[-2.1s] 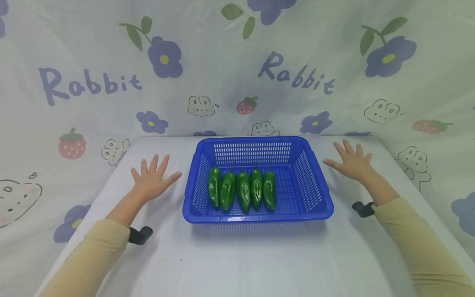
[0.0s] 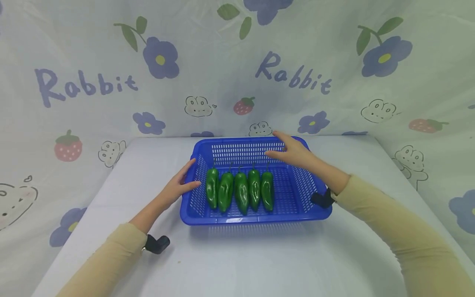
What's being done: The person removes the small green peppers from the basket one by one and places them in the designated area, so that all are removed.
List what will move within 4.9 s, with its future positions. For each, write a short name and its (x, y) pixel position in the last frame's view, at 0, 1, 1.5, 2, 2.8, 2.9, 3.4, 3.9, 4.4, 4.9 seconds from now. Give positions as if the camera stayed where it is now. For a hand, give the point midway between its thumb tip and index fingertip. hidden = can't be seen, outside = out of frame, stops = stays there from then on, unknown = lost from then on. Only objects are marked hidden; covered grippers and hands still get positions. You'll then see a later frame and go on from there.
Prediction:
small green pepper: (267, 191) (267, 191) (267, 191) (266, 193) (270, 174) (271, 170) (280, 156) (299, 145) (320, 145) (328, 151)
right hand: (262, 142) (260, 165) (257, 176) (255, 181) (258, 162) (260, 158) (268, 143) (288, 131) (309, 131) (318, 137)

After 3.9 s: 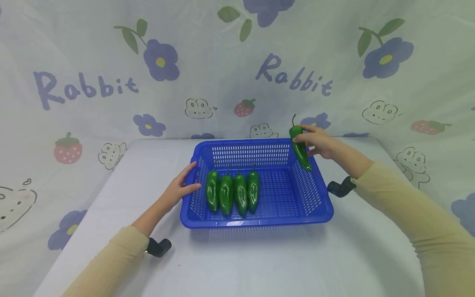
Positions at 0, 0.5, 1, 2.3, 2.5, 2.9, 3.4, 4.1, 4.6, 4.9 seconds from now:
small green pepper: (300, 148) (321, 148) (329, 154) (331, 173) stops
right hand: (289, 133) (310, 133) (319, 139) (322, 161) (323, 164) (324, 163) (321, 142) (280, 141) (257, 155) (251, 161)

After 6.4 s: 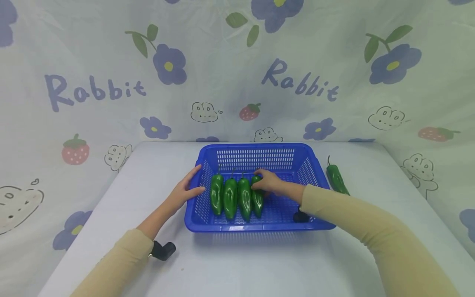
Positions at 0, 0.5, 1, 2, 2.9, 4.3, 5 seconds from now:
small green pepper: (257, 196) (259, 192) (263, 183) (295, 160) (337, 160) (351, 180) (348, 182)
right hand: (245, 182) (247, 178) (253, 166) (288, 143) (327, 143) (342, 166) (339, 169)

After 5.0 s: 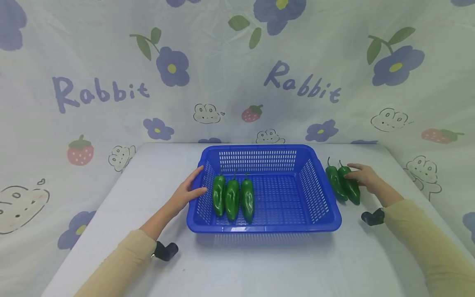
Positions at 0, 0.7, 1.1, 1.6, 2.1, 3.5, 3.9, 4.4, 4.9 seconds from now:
small green pepper: (248, 200) (248, 200) (248, 200) (248, 200) (248, 200) (248, 201) (248, 201) (253, 193) (260, 181)
right hand: (342, 171) (339, 149) (324, 141) (295, 143) (266, 155) (236, 185) (235, 188) (240, 179) (247, 164)

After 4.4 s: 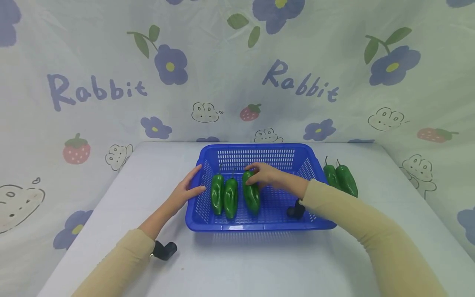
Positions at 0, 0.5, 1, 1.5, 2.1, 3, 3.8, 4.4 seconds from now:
small green pepper: (252, 192) (258, 180) (280, 165) (304, 161) (341, 165) (367, 173) (369, 179) (365, 181)
right hand: (238, 178) (246, 163) (269, 147) (295, 141) (335, 146) (360, 154) (362, 162) (359, 165)

